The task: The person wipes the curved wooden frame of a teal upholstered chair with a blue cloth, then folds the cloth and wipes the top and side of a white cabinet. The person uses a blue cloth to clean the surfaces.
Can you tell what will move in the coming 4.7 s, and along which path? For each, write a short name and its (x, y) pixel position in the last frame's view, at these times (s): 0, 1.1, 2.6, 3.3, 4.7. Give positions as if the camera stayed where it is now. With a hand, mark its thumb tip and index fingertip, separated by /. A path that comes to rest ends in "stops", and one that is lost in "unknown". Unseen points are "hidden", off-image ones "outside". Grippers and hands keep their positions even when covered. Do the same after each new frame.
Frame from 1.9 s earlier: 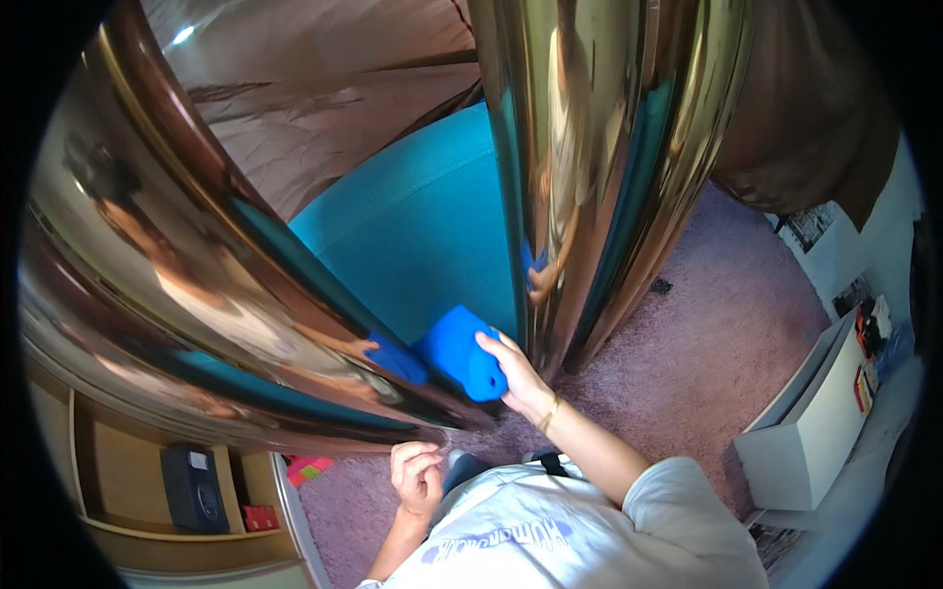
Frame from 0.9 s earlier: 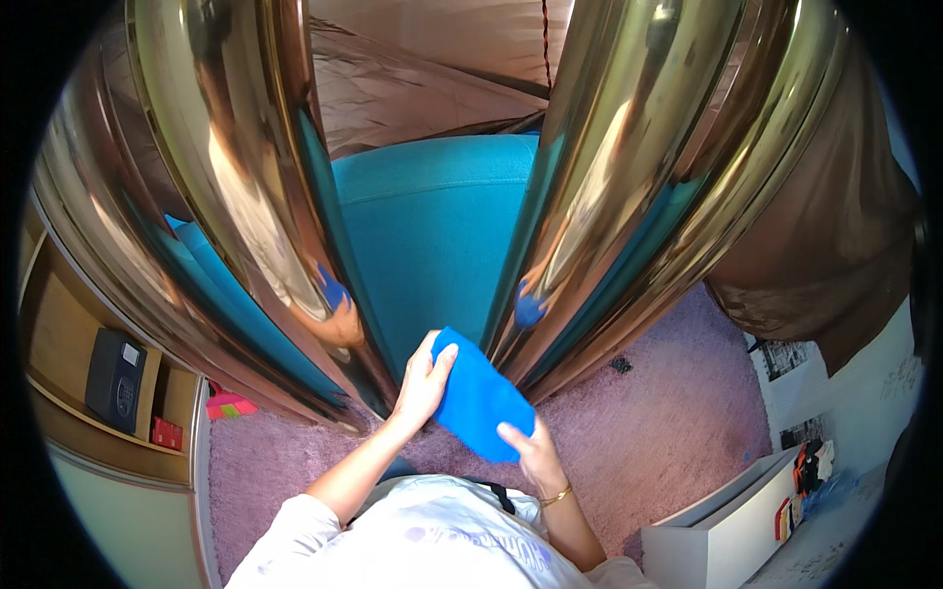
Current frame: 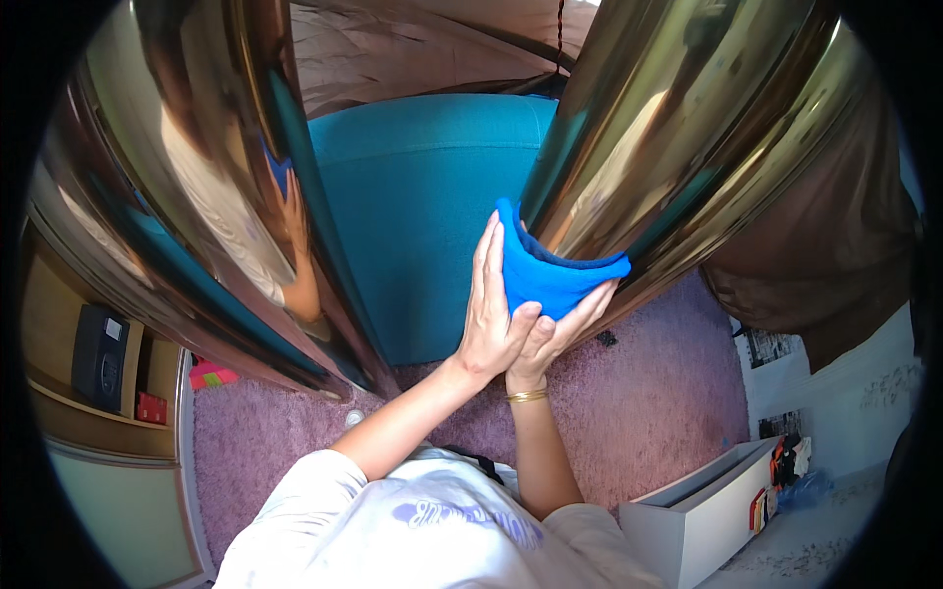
blue cloth: (551, 280) (504, 331) (622, 193) (519, 337) (532, 318)
left hand: (545, 299)/(497, 223) (509, 339)/(464, 291) (537, 358)/(523, 290) (459, 363)/(455, 344) (532, 392)/(484, 322)
right hand: (550, 319)/(612, 280) (504, 342)/(554, 319) (698, 145)/(615, 120) (507, 328)/(569, 307) (505, 326)/(593, 309)

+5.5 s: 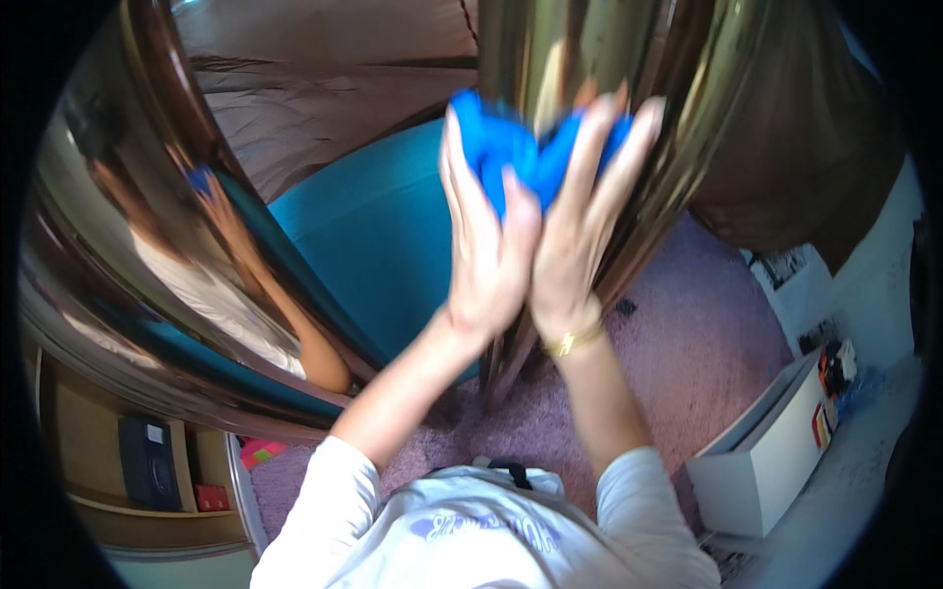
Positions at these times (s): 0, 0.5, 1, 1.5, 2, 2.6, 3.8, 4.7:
blue cloth: (528, 156) (545, 167) (506, 358) (518, 379) (600, 297) (538, 141) (651, 283) (668, 168)
left hand: (521, 181)/(449, 122) (512, 182)/(462, 137) (485, 348)/(473, 338) (509, 385)/(508, 383) (589, 294)/(582, 281) unknown
right hand: (506, 172)/(601, 102) (506, 192)/(634, 139) (492, 360)/(547, 344) (520, 374)/(550, 371) (610, 289)/(595, 285) (520, 162)/(528, 129) (669, 255)/(673, 245) (668, 190)/(705, 161)

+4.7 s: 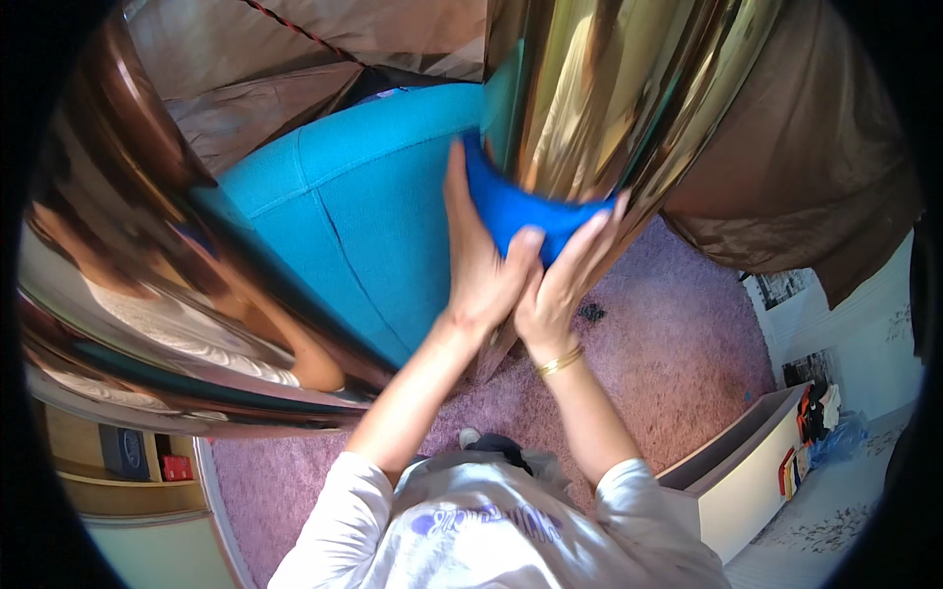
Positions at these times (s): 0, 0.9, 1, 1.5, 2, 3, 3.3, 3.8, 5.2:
blue cloth: (528, 215) (491, 326) (492, 320) (509, 297) (504, 319) (519, 300) (546, 191) (524, 271) (472, 272)
left hand: (542, 225)/(454, 154) (509, 332)/(454, 306) (511, 325)/(455, 301) (535, 307)/(470, 272) (519, 327)/(462, 298) (513, 331)/(465, 292) (532, 315)/(461, 251) (512, 322)/(463, 280) (426, 252)/(444, 231)
right hand: (523, 255)/(605, 206) (496, 334)/(539, 305) (499, 331)/(545, 300) (513, 313)/(570, 277) (517, 330)/(545, 309) (515, 301)/(554, 267) (529, 211)/(606, 164) (501, 279)/(571, 245) (439, 308)/(508, 271)

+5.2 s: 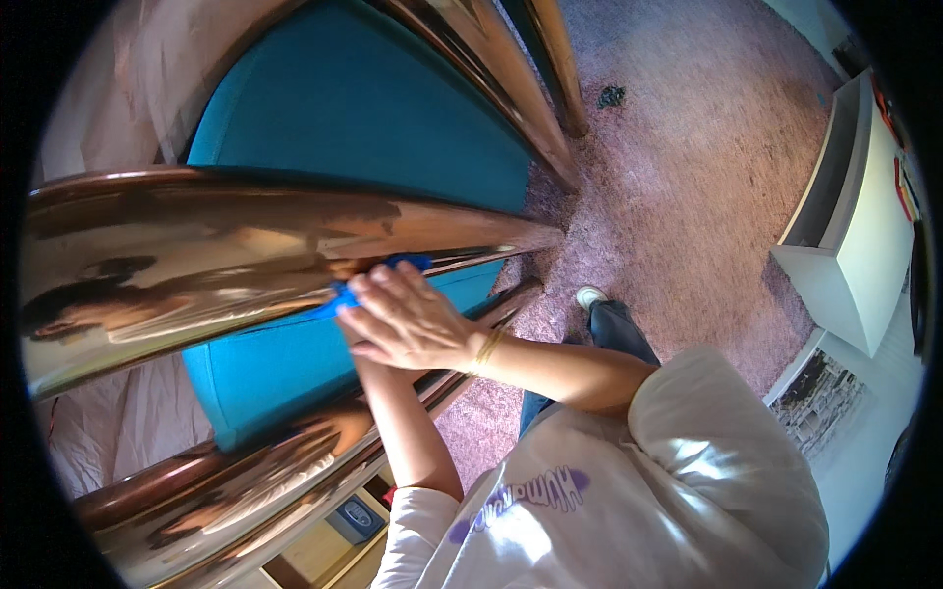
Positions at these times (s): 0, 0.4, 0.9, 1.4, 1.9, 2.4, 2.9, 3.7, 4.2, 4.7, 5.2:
blue cloth: (354, 287) (350, 297) (467, 253) (375, 269) (164, 327) (437, 274) (534, 275) hidden (454, 42) (453, 50) (440, 69)
left hand: (316, 303)/(316, 262) (346, 315)/(349, 277) (443, 278)/(424, 266) (381, 320)/(345, 293) (174, 390)/(150, 339) (430, 286)/(384, 274) (530, 289)/(512, 251) outside/(150, 8) (440, 49)/(367, 80) (437, 70)/(375, 112) (464, 111)/(444, 123)
right hand: (347, 356)/(336, 307) (374, 349)/(384, 245) (490, 233)/(495, 195) (391, 266)/(408, 202) (177, 355)/(124, 244) (455, 276)/(474, 224) (549, 281)/(569, 238) unknown

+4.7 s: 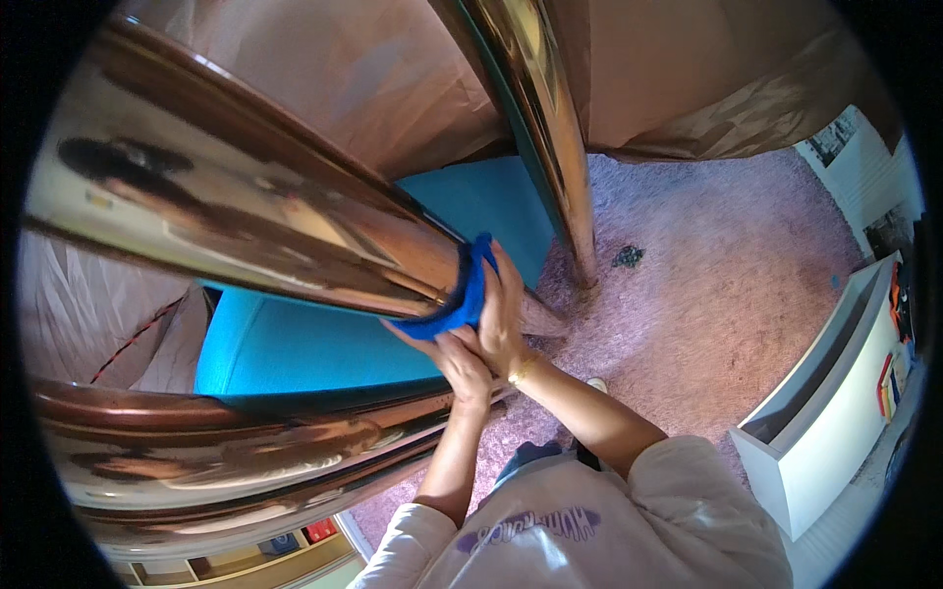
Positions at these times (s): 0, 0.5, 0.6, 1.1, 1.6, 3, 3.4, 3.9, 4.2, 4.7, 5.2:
blue cloth: (461, 303) (448, 306) (419, 286) (521, 320) (500, 315) (385, 283) (447, 303) (424, 294) (398, 282) (396, 286) (333, 270)
left hand: (440, 332)/(387, 320) (456, 348)/(442, 333) (425, 350)/(421, 331) (510, 345)/(510, 340) (502, 347)/(502, 341) (382, 385)/(340, 356) (440, 358)/(388, 330) (422, 340)/(348, 311) (367, 317)/(310, 290) (362, 299)/(325, 258) (344, 308)/(248, 278)
right hand: (445, 328)/(481, 256) (455, 320)/(477, 251) (419, 322)/(445, 236) (531, 304)/(531, 286) (523, 297)/(516, 274) (382, 314)/(426, 222) (432, 329)/(462, 275) (403, 321)/(449, 244) (392, 306)/(402, 252) (379, 292)/(360, 273) (357, 275)/(401, 167)

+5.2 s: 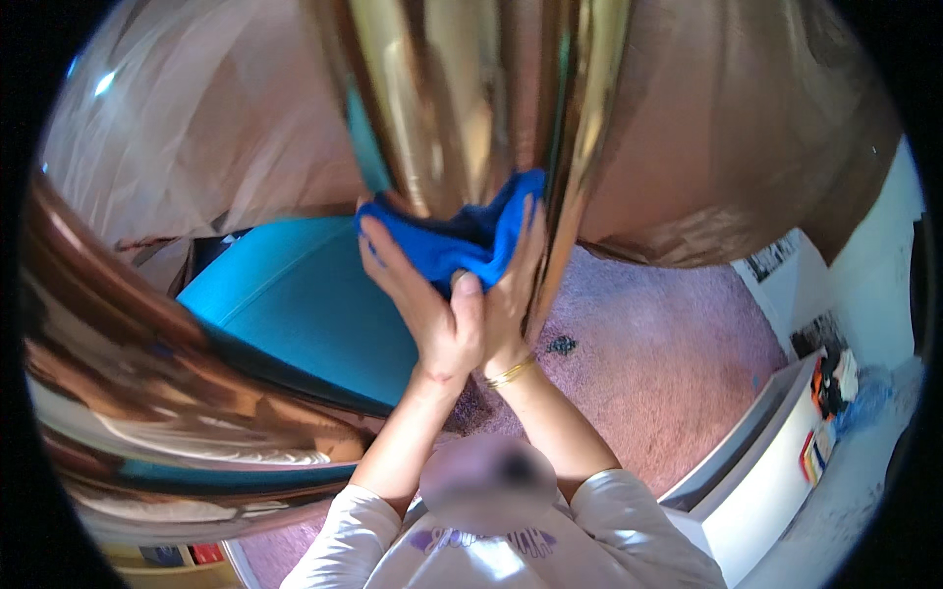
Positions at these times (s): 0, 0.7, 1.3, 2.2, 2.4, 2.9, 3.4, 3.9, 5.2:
blue cloth: (454, 246) (593, 218) (579, 125) (580, 169) (563, 242) (571, 199) (568, 280) (509, 300) (497, 328)
left hand: (474, 272)/(364, 223) (594, 250)/(566, 211) (571, 124)/(520, 100) (586, 188)/(551, 160) (559, 252)/(525, 241) (565, 209)/(530, 189) (566, 289)/(542, 286) (519, 320)/(473, 340) (496, 333)/(450, 341)
right hand: (452, 261)/(527, 196) (584, 224)/(607, 186) (564, 136)/(604, 102) (561, 211)/(573, 181) (564, 244)/(583, 209) (576, 217)/(587, 186) (573, 286)/(569, 270) (519, 307)/(507, 253) (495, 347)/(506, 288)

